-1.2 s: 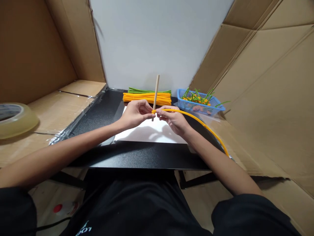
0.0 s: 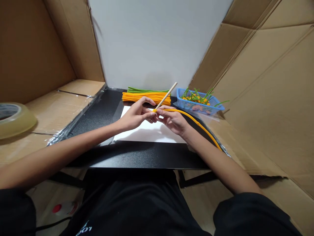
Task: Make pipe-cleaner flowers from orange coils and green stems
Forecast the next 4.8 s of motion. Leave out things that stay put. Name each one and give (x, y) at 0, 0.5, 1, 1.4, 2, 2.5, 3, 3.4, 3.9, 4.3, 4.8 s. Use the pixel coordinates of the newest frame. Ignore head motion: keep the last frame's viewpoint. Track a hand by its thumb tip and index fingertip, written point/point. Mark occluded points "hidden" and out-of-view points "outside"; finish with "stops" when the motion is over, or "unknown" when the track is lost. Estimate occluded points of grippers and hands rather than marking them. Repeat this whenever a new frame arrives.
wooden stick: (163, 100) (165, 104) (162, 104) (160, 100) (160, 103) (154, 100) (159, 108) (158, 105) (162, 103) (160, 105) (161, 101)
left hand: (159, 113)/(154, 105) (158, 121)/(155, 107) (154, 118)/(154, 110) (157, 117)/(153, 107) (159, 123)/(155, 113) (157, 119)/(152, 108) (153, 123)/(162, 108) (153, 120)/(163, 109) (157, 114)/(152, 104) (155, 116)/(153, 107) (159, 114)/(152, 110)
right hand: (157, 110)/(157, 112) (154, 114)/(152, 112) (152, 115)/(156, 114) (156, 111)/(156, 111) (153, 117)/(154, 114) (155, 112)/(154, 111) (155, 117)/(149, 116) (155, 113)/(152, 114) (155, 109)/(155, 111) (152, 113)/(152, 112) (155, 110)/(155, 110)

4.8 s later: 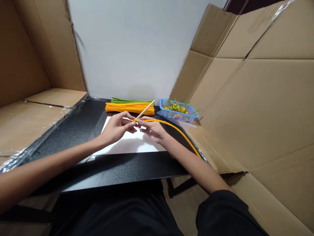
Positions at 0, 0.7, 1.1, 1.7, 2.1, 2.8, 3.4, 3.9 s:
wooden stick: (143, 113) (142, 115) (136, 117) (141, 118) (143, 121) (138, 115) stops
long orange pipe cleaner: (172, 125) (172, 126) (168, 128) (168, 125) (168, 121) (173, 125) (166, 121) (183, 127)

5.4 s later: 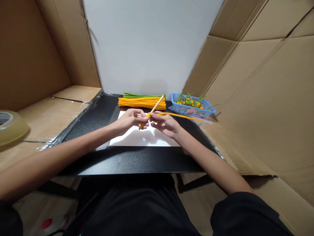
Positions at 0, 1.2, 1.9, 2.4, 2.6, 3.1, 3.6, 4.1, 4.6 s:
wooden stick: (152, 111) (149, 112) (146, 108) (142, 106) (140, 106) (139, 107) (140, 114) (142, 108) (147, 124)
long orange pipe cleaner: (177, 115) (187, 114) (175, 114) (192, 120) (187, 110) (199, 122) (187, 145) (194, 124) (163, 115)
left hand: (153, 120)/(145, 121) (154, 125)/(147, 117) (147, 118)/(145, 113) (151, 115)/(149, 114) (148, 113)/(147, 114) (152, 115)/(146, 117) (150, 117)/(148, 119) (148, 115)/(146, 116) (144, 119)/(144, 122)
right hand: (151, 114)/(150, 114) (148, 118)/(149, 116) (152, 110)/(152, 113) (149, 115)/(150, 116) (150, 114)/(149, 115) (149, 115)/(149, 115) (150, 121)/(149, 122) (149, 115)/(149, 119) (146, 121)/(149, 122)

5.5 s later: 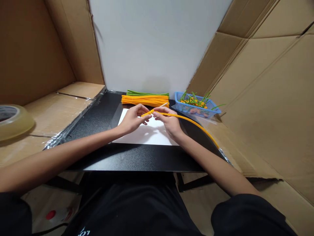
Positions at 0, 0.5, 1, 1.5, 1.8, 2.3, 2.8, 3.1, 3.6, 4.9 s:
long orange pipe cleaner: (183, 117) (188, 111) (185, 110) (191, 105) (177, 104) (179, 107) (177, 107) (180, 101) (166, 105) (167, 108)
left hand: (155, 116)/(148, 113) (151, 115)/(147, 116) (149, 119)/(147, 121) (150, 119)/(150, 117) (148, 118)/(149, 117) (149, 120)/(152, 112) (151, 118)/(151, 114) (152, 118)/(151, 114) (153, 118)/(153, 112) (151, 120)/(152, 115)

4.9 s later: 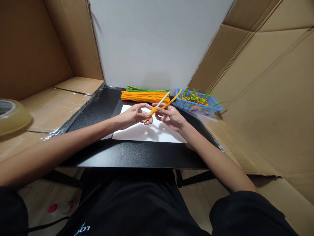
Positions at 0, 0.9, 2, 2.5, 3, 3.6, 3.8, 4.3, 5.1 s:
long orange pipe cleaner: (168, 104) (166, 102) (173, 107) (170, 108) (172, 108) (177, 105) (173, 107) (174, 105) (170, 106)
left hand: (152, 116)/(153, 112) (157, 117)/(150, 114) (158, 115)/(149, 118) (156, 115)/(154, 119) (157, 112)/(153, 118) (160, 118)/(152, 118) (160, 118)/(152, 120) (158, 119)/(152, 121) (159, 112)/(156, 119)

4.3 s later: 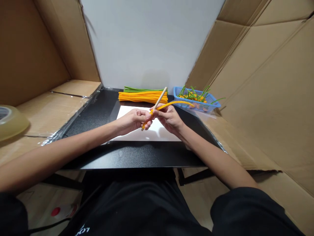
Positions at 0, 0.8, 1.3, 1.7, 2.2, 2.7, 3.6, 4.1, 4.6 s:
wooden stick: (154, 109) (153, 106) (149, 107) (148, 108) (149, 107) (149, 105) (152, 104) (153, 103) (156, 107)
long orange pipe cleaner: (170, 104) (166, 105) (177, 108) (177, 110) (175, 107) (168, 107) (174, 104) (179, 105) (165, 105)
left hand: (155, 118)/(149, 121) (155, 112)/(153, 118) (151, 107)/(150, 119) (151, 108)/(142, 120) (146, 108)/(143, 118) (146, 106)/(139, 119) (158, 116)/(154, 122) (156, 113)/(148, 116) (154, 114)/(154, 121)
right hand: (153, 112)/(152, 110) (153, 107)/(152, 108) (149, 107)/(148, 113) (146, 109)/(146, 113) (148, 108)/(148, 110) (149, 109)/(149, 108) (150, 108)/(151, 109) (155, 103)/(156, 106) (158, 107)/(153, 107)

